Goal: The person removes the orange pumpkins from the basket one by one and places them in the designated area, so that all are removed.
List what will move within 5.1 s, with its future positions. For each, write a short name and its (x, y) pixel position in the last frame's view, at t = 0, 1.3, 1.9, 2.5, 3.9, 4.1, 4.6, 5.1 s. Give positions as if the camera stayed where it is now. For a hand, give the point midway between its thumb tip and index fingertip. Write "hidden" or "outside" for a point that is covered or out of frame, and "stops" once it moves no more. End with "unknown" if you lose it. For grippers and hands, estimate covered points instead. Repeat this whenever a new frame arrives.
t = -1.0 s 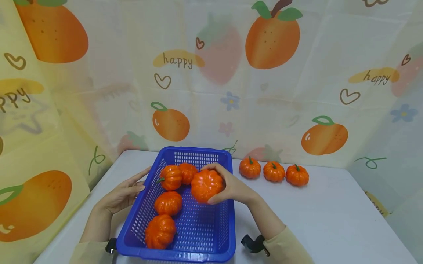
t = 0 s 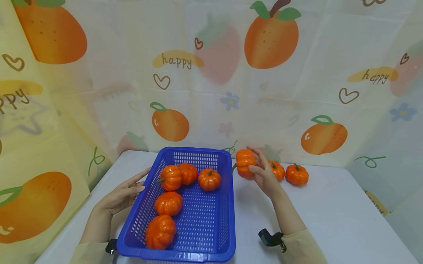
small orange pumpkin: (247, 164) (252, 186) (253, 188) stops
right hand: (243, 157) (250, 185) (251, 189) (252, 190) (243, 171) (236, 172) (214, 178) (182, 196)

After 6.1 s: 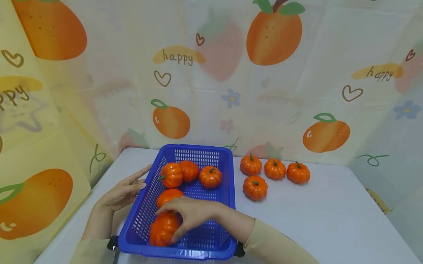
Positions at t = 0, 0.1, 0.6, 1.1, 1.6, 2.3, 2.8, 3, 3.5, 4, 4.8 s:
small orange pumpkin: (165, 230) (166, 229) (170, 230) (174, 231) (180, 220) (205, 185) (223, 164) (230, 164) (249, 163) (271, 165) (283, 180)
right hand: (160, 225) (162, 224) (167, 228) (170, 231) (173, 220) (196, 184) (217, 162) (224, 162) (245, 162) (267, 164) (280, 178)

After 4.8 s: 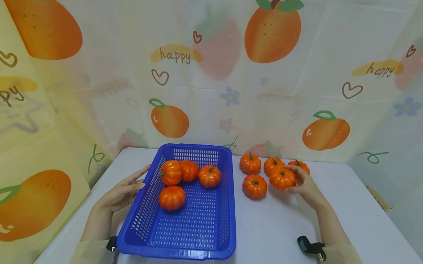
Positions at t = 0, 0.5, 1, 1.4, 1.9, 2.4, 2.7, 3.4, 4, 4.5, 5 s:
small orange pumpkin: (283, 178) (282, 185) stops
right hand: (279, 177) (279, 183) (278, 186) (278, 187) (278, 187) (280, 183) (282, 177) (263, 161) (228, 157) (194, 167) (172, 185)

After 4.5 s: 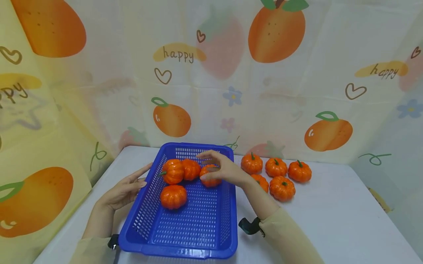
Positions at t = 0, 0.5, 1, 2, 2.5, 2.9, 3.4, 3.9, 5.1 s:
small orange pumpkin: (174, 197) (174, 197) (170, 201) (179, 219) (183, 212) (182, 200) (185, 182) (201, 167) (261, 154)
right hand: (196, 166) (174, 184) (172, 197) (173, 219) (176, 212) (175, 200) (179, 182) (197, 168) (255, 150)

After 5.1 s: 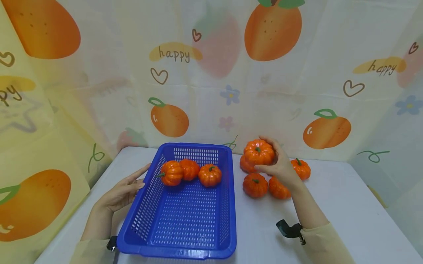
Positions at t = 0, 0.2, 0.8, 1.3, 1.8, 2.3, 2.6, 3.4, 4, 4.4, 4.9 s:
small orange pumpkin: (259, 153) (271, 153) (307, 155) (320, 167) (316, 181) (311, 189) (309, 190) stops
right hand: (253, 150) (265, 149) (300, 151) (314, 164) (310, 178) (305, 185) (303, 186) (304, 185) (311, 177) (305, 164) (274, 156)

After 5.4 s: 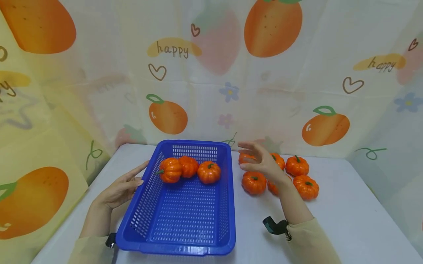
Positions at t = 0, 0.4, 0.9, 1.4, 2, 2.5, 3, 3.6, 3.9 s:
small orange pumpkin: (209, 172) (209, 172) (209, 172) (208, 174) (196, 178) (197, 181) (194, 177) (194, 163) (197, 160)
right hand: (236, 154) (211, 152) (197, 151) (193, 163) (193, 176) (192, 179) (189, 176) (189, 160) (192, 158)

